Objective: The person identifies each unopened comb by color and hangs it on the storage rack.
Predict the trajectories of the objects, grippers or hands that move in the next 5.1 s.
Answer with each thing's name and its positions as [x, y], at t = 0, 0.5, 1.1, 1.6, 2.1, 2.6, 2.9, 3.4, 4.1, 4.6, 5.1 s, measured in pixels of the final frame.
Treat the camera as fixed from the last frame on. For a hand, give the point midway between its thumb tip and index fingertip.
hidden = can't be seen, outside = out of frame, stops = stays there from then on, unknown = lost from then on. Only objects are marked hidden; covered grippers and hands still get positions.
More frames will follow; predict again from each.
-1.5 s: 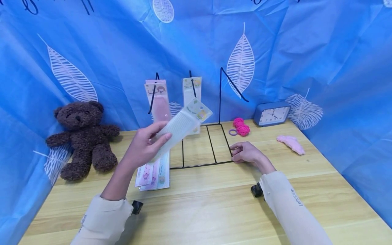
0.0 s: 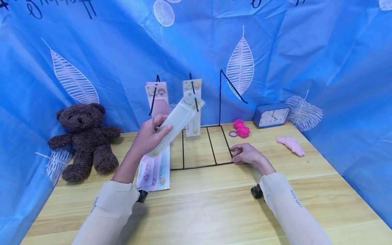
white comb in packet: [175, 122] [178, 115] [184, 114] [193, 114] stops
left hand: [171, 122] [173, 115] [181, 112] [181, 122] [171, 128] [154, 135] [147, 142] [145, 148] [150, 150] [148, 151] [150, 157]

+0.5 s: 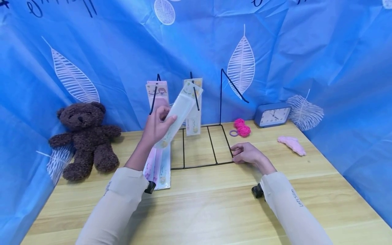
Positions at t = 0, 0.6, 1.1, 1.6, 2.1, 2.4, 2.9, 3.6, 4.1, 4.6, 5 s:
white comb in packet: [178, 114] [185, 113] [194, 113] stops
left hand: [174, 114] [182, 111] [182, 121] [171, 127] [154, 135] [148, 141] [145, 148] [151, 149] [148, 151] [150, 156] [149, 154]

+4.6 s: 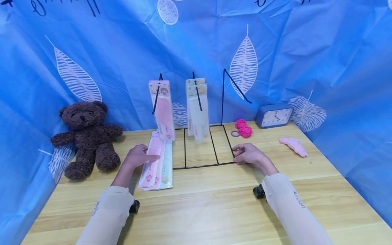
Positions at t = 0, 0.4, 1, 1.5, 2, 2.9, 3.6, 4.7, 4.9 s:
pink comb in packet: [151, 161] [149, 157] [142, 153] [136, 141] [133, 131] [139, 138] [148, 143] [153, 132] [156, 129]
left hand: [152, 156] [151, 154] [139, 143] [129, 133] [124, 127] [132, 144] [139, 148] [146, 135] [148, 131]

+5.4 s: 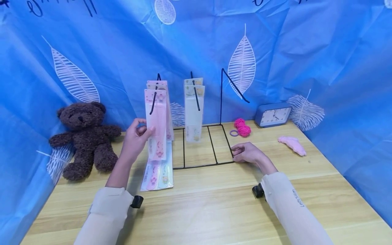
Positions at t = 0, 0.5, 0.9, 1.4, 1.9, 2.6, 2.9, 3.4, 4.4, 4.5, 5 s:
pink comb in packet: [157, 125] [158, 123] [160, 122] stops
pink comb in packet: [152, 170] [152, 170] [152, 170] [152, 170] [152, 170] [155, 164] [151, 163] [147, 162] [136, 146] [136, 143] [135, 135]
left hand: [150, 125] [153, 123] [155, 127] [151, 136] [152, 147] [156, 150] [151, 148] [142, 146] [129, 136] [127, 135] [125, 133]

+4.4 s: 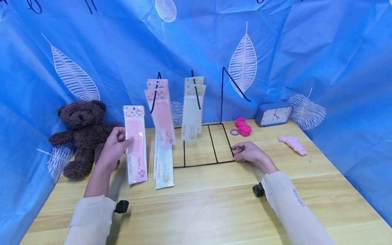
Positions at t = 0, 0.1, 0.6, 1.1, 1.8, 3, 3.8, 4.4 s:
pink comb in packet: [136, 144] [136, 142] [135, 134] [145, 140] [152, 143] [162, 126] stops
left hand: [129, 135] [127, 134] [126, 131] [138, 139] [144, 140] [153, 123] [157, 151] [160, 162]

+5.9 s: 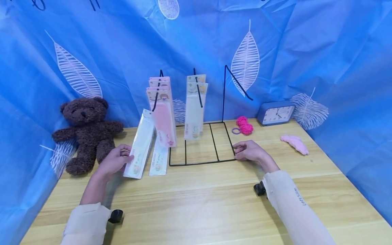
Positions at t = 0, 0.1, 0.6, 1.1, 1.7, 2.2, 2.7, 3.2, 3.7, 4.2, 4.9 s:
white comb in packet: [141, 144] [138, 140] [126, 120] [132, 112] [155, 119] [174, 127] [174, 127] [177, 121] [180, 116] [189, 123] [189, 123]
left hand: [132, 154] [129, 152] [117, 140] [116, 134] [131, 137] [144, 139] [147, 138] [153, 133] [163, 132] [171, 140] [162, 143]

